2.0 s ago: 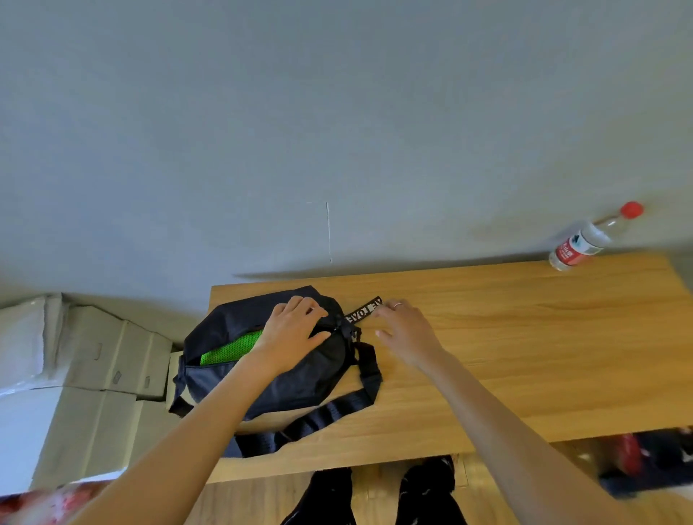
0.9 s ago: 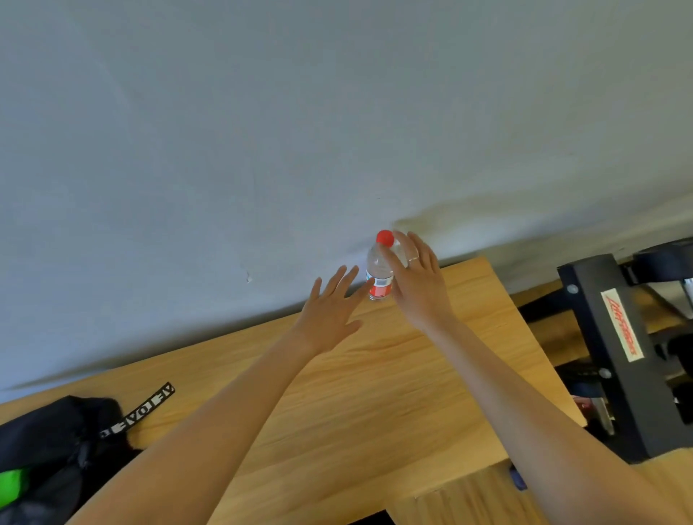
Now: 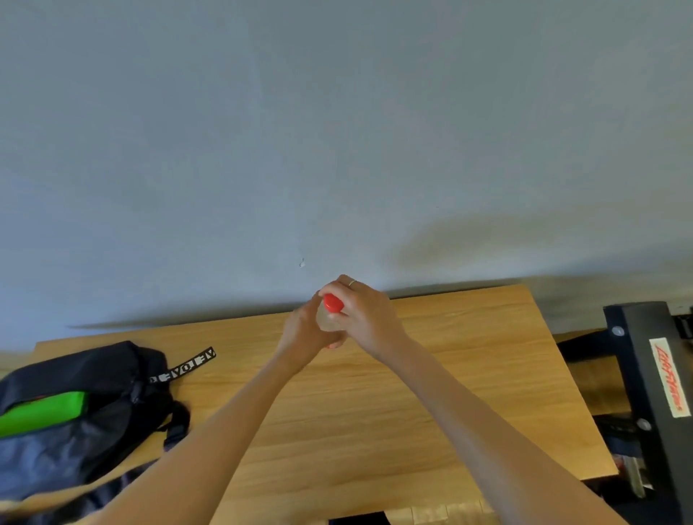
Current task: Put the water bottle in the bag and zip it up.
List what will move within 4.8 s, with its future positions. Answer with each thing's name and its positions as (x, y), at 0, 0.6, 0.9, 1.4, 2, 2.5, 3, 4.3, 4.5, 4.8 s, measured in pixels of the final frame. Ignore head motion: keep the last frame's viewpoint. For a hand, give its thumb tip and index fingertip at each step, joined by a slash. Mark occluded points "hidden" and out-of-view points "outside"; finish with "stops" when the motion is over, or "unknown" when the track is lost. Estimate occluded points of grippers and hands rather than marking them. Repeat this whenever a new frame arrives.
clear water bottle with red cap: (332, 318) (123, 373) (2, 396) outside outside (34, 399) (50, 404) (31, 419) stops
black zippered waist bag: (74, 417) (74, 417) (74, 417) (74, 417) (74, 417) (68, 426) (66, 425) (59, 426) (59, 426) (64, 424)
left hand: (341, 334)/(339, 309) (90, 403)/(72, 370) outside outside outside outside (19, 420)/(8, 393) outside outside (0, 428)/outside
right hand: (329, 307)/(321, 293) (68, 422)/(82, 347) outside outside (78, 390)/(83, 382) (66, 376)/(66, 380) (58, 380)/(66, 381) (52, 382)/(53, 387) (52, 384)/(54, 388) (51, 391)/(53, 377)

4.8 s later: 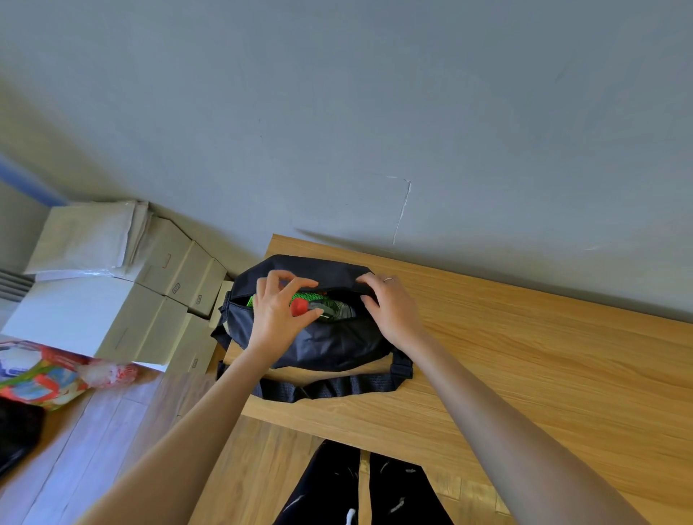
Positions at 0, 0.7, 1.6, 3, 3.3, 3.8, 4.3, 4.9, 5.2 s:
black zippered waist bag: (311, 317) (312, 317) (309, 315) (325, 305) stops
left hand: (319, 310)/(314, 286) (329, 322)/(330, 316) (295, 324)/(294, 287) (276, 288)/(280, 270) (323, 281)/(328, 263) (411, 279)/(411, 263) (412, 281)/(419, 264) (392, 283)/(396, 279) (372, 272)/(375, 273)
right hand: (362, 292)/(357, 279) (344, 322)/(342, 311) (346, 310)/(341, 307) (374, 282)/(367, 277) (372, 282)/(367, 272) (409, 292)/(416, 268) (405, 296)/(417, 270) (403, 300)/(407, 276) (405, 301)/(411, 278)

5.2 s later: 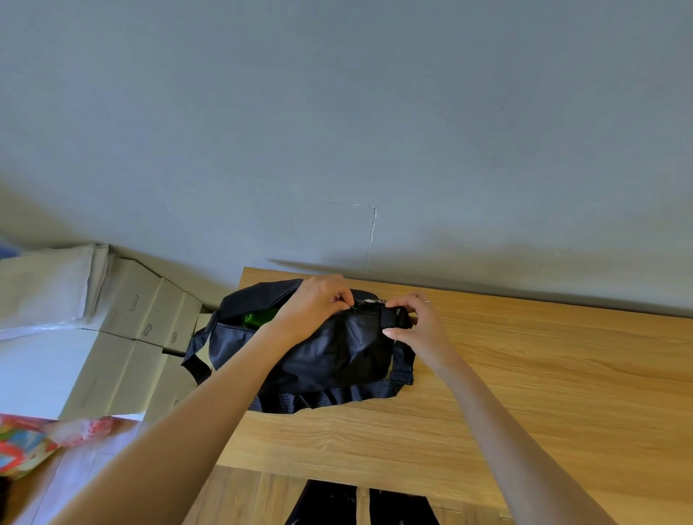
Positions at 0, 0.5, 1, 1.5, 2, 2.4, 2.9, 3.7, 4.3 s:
black zippered waist bag: (305, 341) (298, 342) (296, 338) (295, 336) (301, 336) (346, 331) (467, 329) (551, 322) (552, 325)
left hand: (345, 304)/(348, 305) (276, 306)/(282, 304) (204, 309)/(209, 304) (204, 313)/(195, 293) (237, 323)/(237, 317) (288, 322)/(277, 280) (404, 319)/(399, 277) (487, 318)/(476, 274) (480, 319)/(463, 277)
right hand: (381, 330)/(385, 306) (383, 330)/(385, 307) (387, 329)/(388, 309) (379, 325)/(388, 301) (371, 315)/(377, 317) (419, 319)/(429, 325) (541, 322)/(551, 326) (626, 301)/(641, 300) (630, 304)/(634, 291)

